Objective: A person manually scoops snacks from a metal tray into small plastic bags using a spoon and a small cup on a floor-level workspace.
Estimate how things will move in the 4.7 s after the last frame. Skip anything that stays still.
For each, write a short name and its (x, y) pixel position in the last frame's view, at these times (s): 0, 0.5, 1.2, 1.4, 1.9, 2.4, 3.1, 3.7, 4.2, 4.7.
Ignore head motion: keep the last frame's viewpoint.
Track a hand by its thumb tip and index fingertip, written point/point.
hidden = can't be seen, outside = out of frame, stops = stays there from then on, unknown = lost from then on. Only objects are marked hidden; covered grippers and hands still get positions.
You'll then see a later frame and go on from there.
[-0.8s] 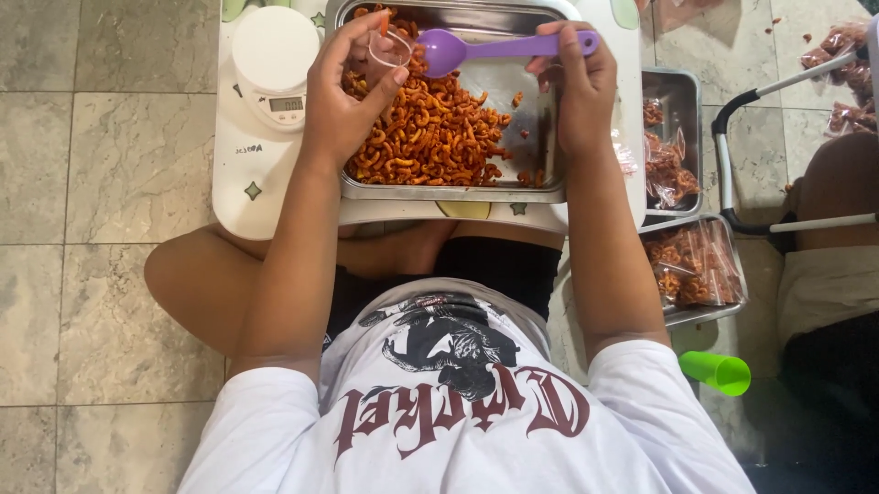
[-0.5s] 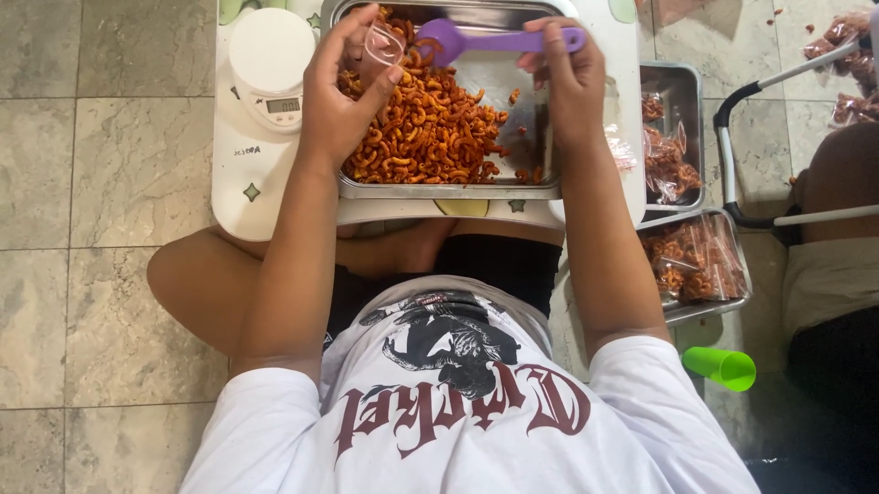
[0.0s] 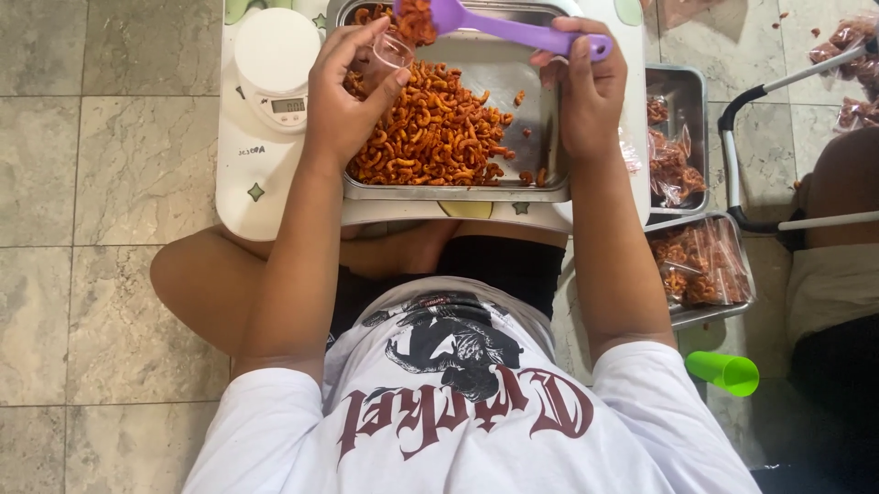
purple plastic spoon: (508, 30) (524, 31) (514, 21) (503, 28) (493, 47) (514, 20) (499, 39) (510, 21) (507, 33) (519, 34)
left hand: (411, 74)/(387, 22) (408, 70)/(388, 21) (412, 73)/(382, 14) (412, 74)/(375, 8) (409, 65)/(381, 13) (407, 71)/(376, 13) (405, 72)/(390, 48) (410, 76)/(364, 5) (411, 77)/(375, 17) (412, 80)/(375, 14)
right hand: (581, 42)/(558, 23) (587, 29)/(565, 22) (591, 33)/(566, 17) (575, 47)/(552, 26) (545, 42)/(522, 38) (589, 33)/(561, 18) (565, 30)/(541, 26) (573, 34)/(553, 21) (581, 28)/(557, 22) (572, 33)/(555, 28)

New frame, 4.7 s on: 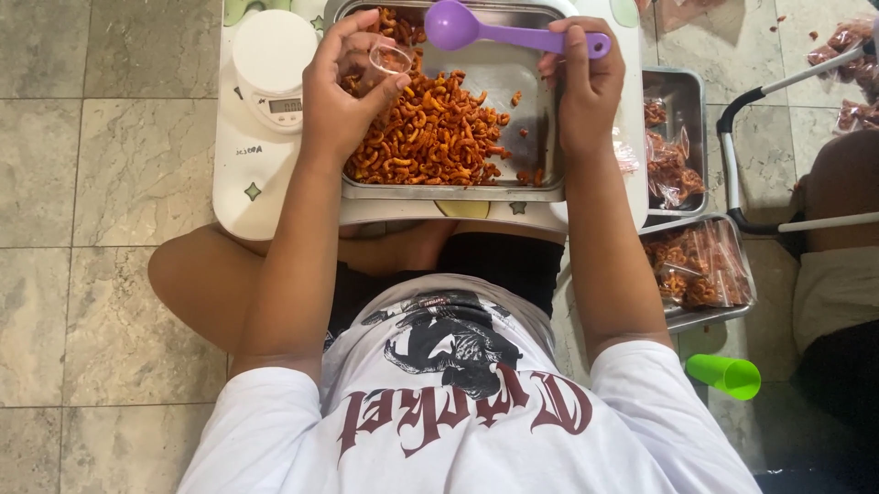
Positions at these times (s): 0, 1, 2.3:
purple plastic spoon: (516, 36) (505, 21) (503, 42)
right hand: (569, 34)/(552, 29) (576, 41)/(556, 29) (559, 36)/(536, 35)

